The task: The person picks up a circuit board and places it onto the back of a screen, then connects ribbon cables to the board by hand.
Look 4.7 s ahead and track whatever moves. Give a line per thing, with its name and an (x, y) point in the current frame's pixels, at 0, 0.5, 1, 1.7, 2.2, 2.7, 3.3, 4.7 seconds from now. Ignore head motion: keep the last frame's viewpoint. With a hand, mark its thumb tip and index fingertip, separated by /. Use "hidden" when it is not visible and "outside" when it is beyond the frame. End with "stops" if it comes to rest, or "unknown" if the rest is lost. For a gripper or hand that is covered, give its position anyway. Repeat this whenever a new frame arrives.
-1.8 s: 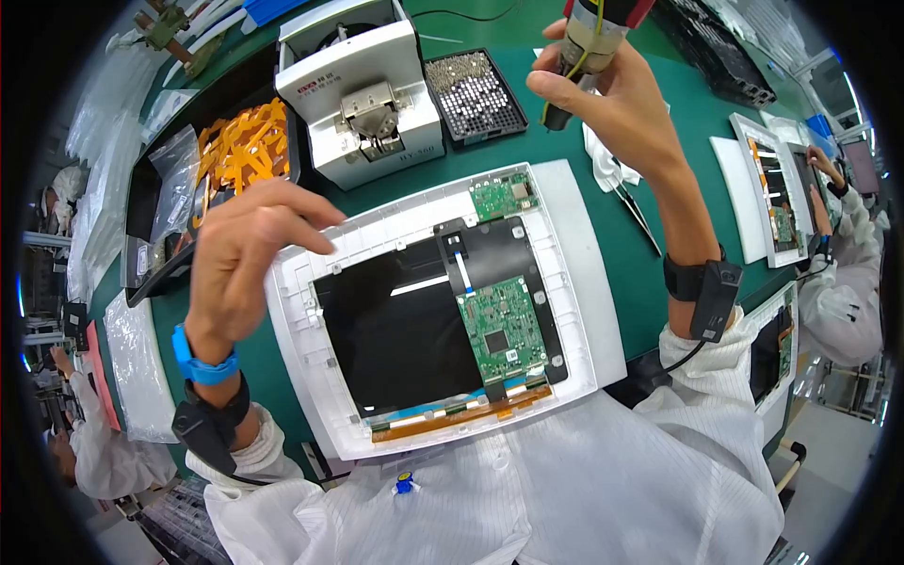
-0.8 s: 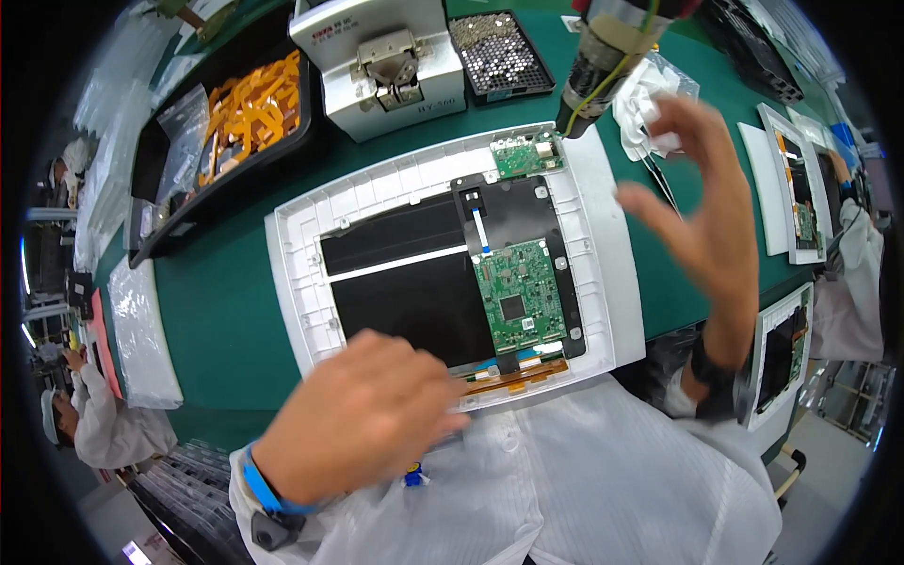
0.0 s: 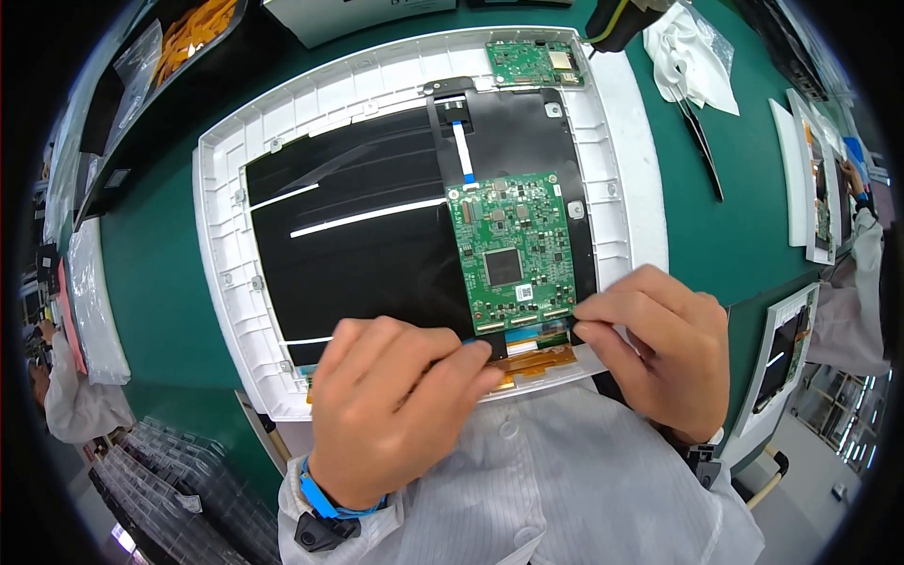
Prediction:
left hand: (491, 382)/(483, 360) (497, 338)/(486, 355) (499, 346)/(480, 362) (451, 354)/(446, 344) (469, 353)/(472, 336) (463, 351)/(463, 336) (352, 344)/(340, 337) (315, 337)/(303, 332)
right hand: (575, 340)/(586, 325) (578, 335)/(594, 331) (585, 341)/(598, 337) (589, 321)/(587, 315) (601, 328)/(609, 332) (579, 338)/(586, 335) (572, 329)/(585, 337) (535, 345)/(539, 339)

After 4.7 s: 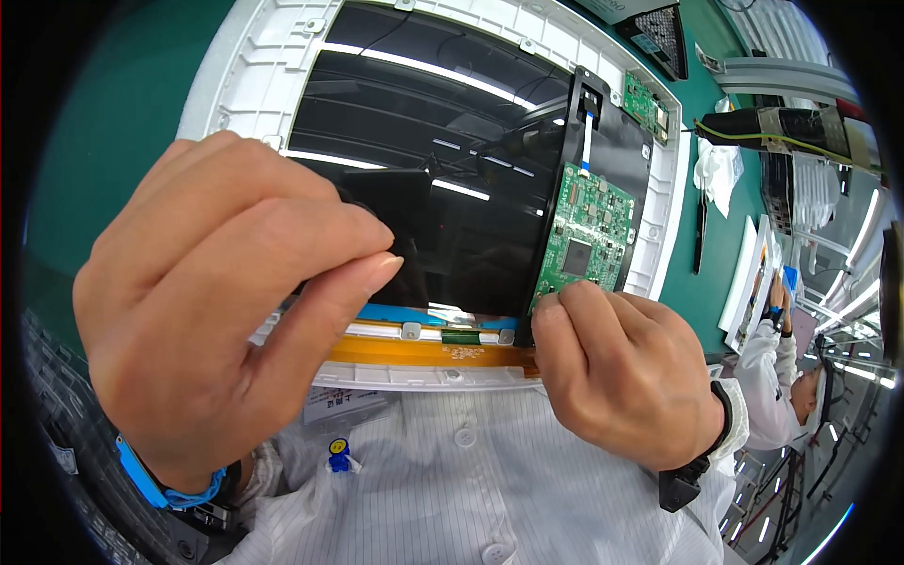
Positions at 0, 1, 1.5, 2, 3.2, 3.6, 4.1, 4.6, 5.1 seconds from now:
orange ribbon cable: (417, 353) (417, 353) (417, 353) (417, 353) (417, 353) (417, 353) (511, 364) (483, 369) (478, 365)
left hand: (339, 255)/(347, 239) (345, 265)/(343, 251) (345, 262)/(343, 247) (345, 264)/(342, 249) (362, 267)/(357, 257) (385, 276)/(382, 261) (507, 406)/(514, 364) (483, 381)/(493, 355) (477, 376)/(488, 348)
right hand: (556, 341)/(571, 335) (648, 134)/(645, 121) (645, 130)/(645, 120) (648, 132)/(648, 127) (590, 209)/(584, 195) (589, 212)/(583, 198) (592, 401)/(608, 367) (573, 384)/(587, 375) (574, 376)/(595, 370)

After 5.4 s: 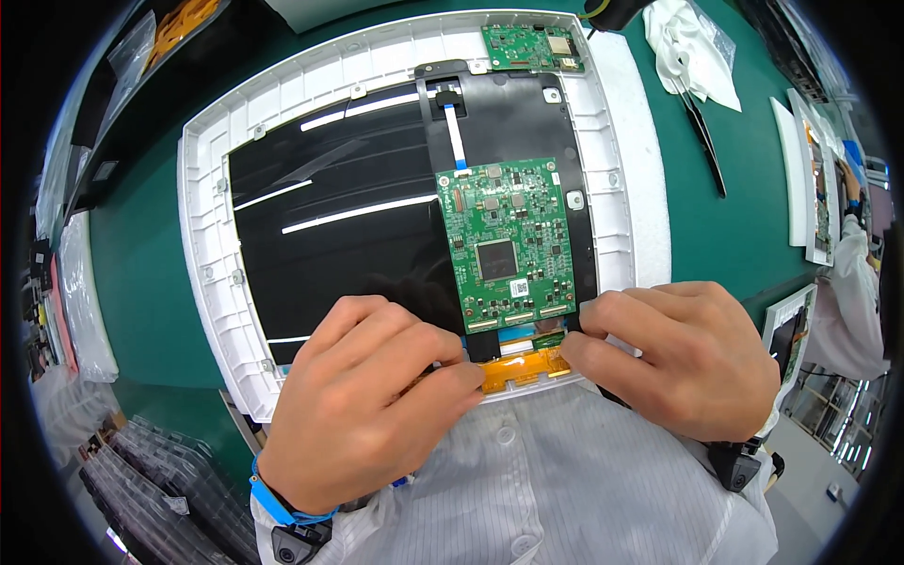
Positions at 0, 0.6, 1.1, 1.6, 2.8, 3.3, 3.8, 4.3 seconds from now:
orange ribbon cable: (517, 369) (510, 365) (538, 362) (527, 370) (513, 376) (504, 375) (505, 368) (512, 367)
left hand: (473, 404)/(467, 380) (453, 387)/(453, 370) (474, 360)/(470, 352) (486, 355)/(470, 354) (497, 357)/(500, 345) (493, 351)/(496, 340) (498, 346)/(487, 337) (498, 340)/(490, 328)
right hand: (599, 364)/(588, 348) (595, 357)/(599, 344) (597, 328)/(599, 326) (571, 337)/(583, 317) (548, 358)/(539, 322) (531, 364)/(544, 340) (536, 363)/(526, 323) (538, 362)/(547, 340)

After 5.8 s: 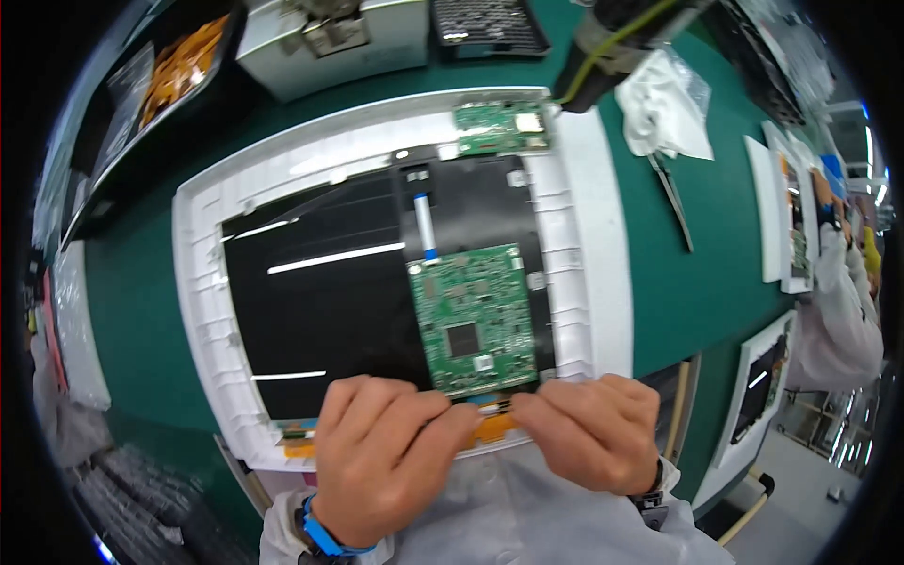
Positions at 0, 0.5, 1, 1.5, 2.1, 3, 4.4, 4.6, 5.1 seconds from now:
orange ribbon cable: (492, 427) (490, 435) (511, 425) (512, 425) (509, 427) (505, 428) (506, 432) (512, 432) (514, 426)
left hand: (456, 421)/(458, 408) (455, 428)/(460, 414) (468, 433)/(488, 406) (476, 422)/(492, 400) (482, 420)/(488, 406) (485, 422)/(485, 407) (494, 434)/(479, 420) (493, 438)/(491, 417) (490, 435)/(487, 416)
right hand: (543, 423)/(522, 397) (536, 413)/(517, 392) (532, 412)/(519, 390) (533, 412)/(522, 388) (527, 400)/(536, 393) (536, 421)/(519, 392) (532, 439)/(523, 405) (531, 438)/(524, 407) (531, 418)/(540, 399)

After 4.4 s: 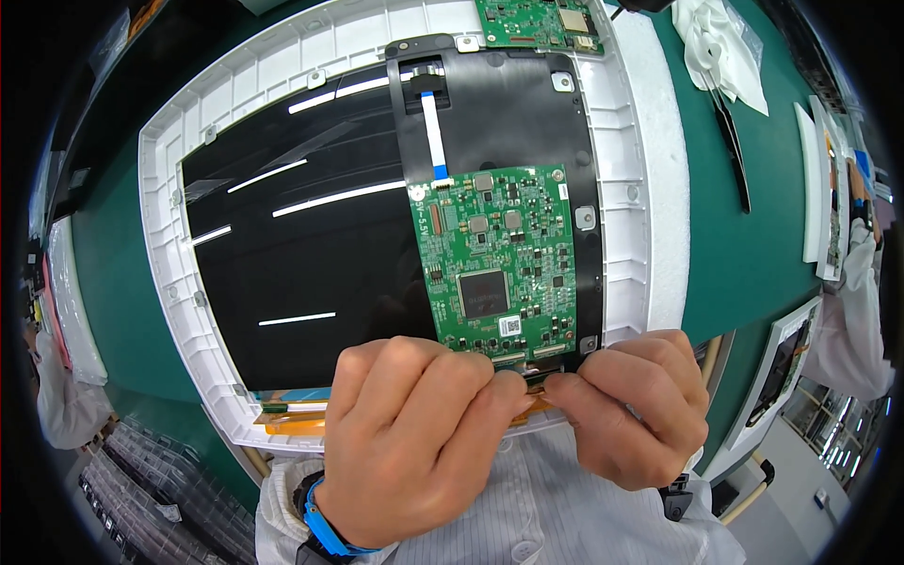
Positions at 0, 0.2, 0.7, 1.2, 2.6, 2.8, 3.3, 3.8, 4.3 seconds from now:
left hand: (519, 407)/(503, 391) (516, 412)/(518, 389) (514, 407)/(513, 387) (505, 399)/(510, 381) (506, 390)/(508, 371) stops
right hand: (562, 415)/(559, 377) (561, 414)/(560, 380) (563, 389)/(580, 371) (557, 385)/(576, 365) (554, 375)/(573, 365) (556, 379)/(574, 366) (572, 381)/(582, 371) (566, 372)/(578, 365) (562, 373)/(575, 368)

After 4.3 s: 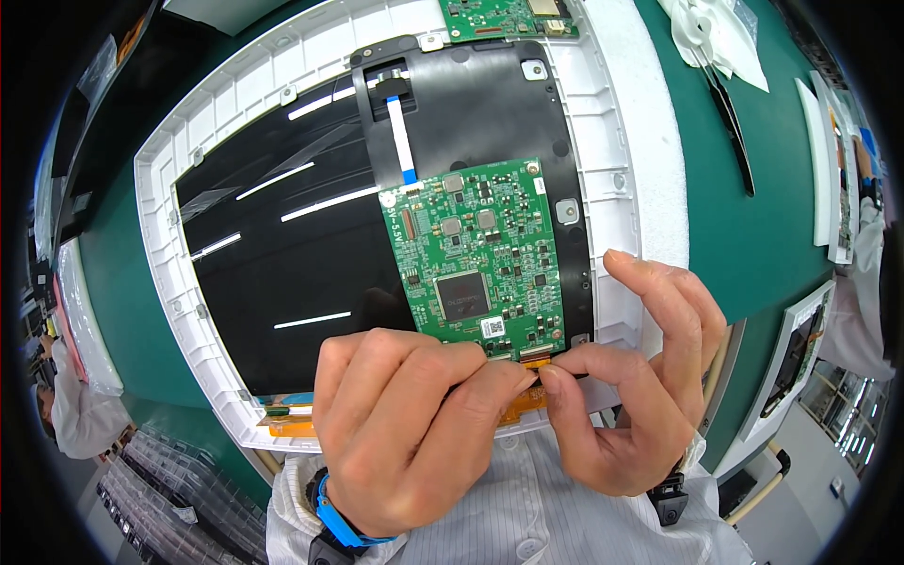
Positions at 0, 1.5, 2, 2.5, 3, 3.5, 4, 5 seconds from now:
left hand: (503, 383)/(498, 370) (495, 378)/(480, 380) (499, 379)/(483, 381) (500, 379)/(487, 379) stops

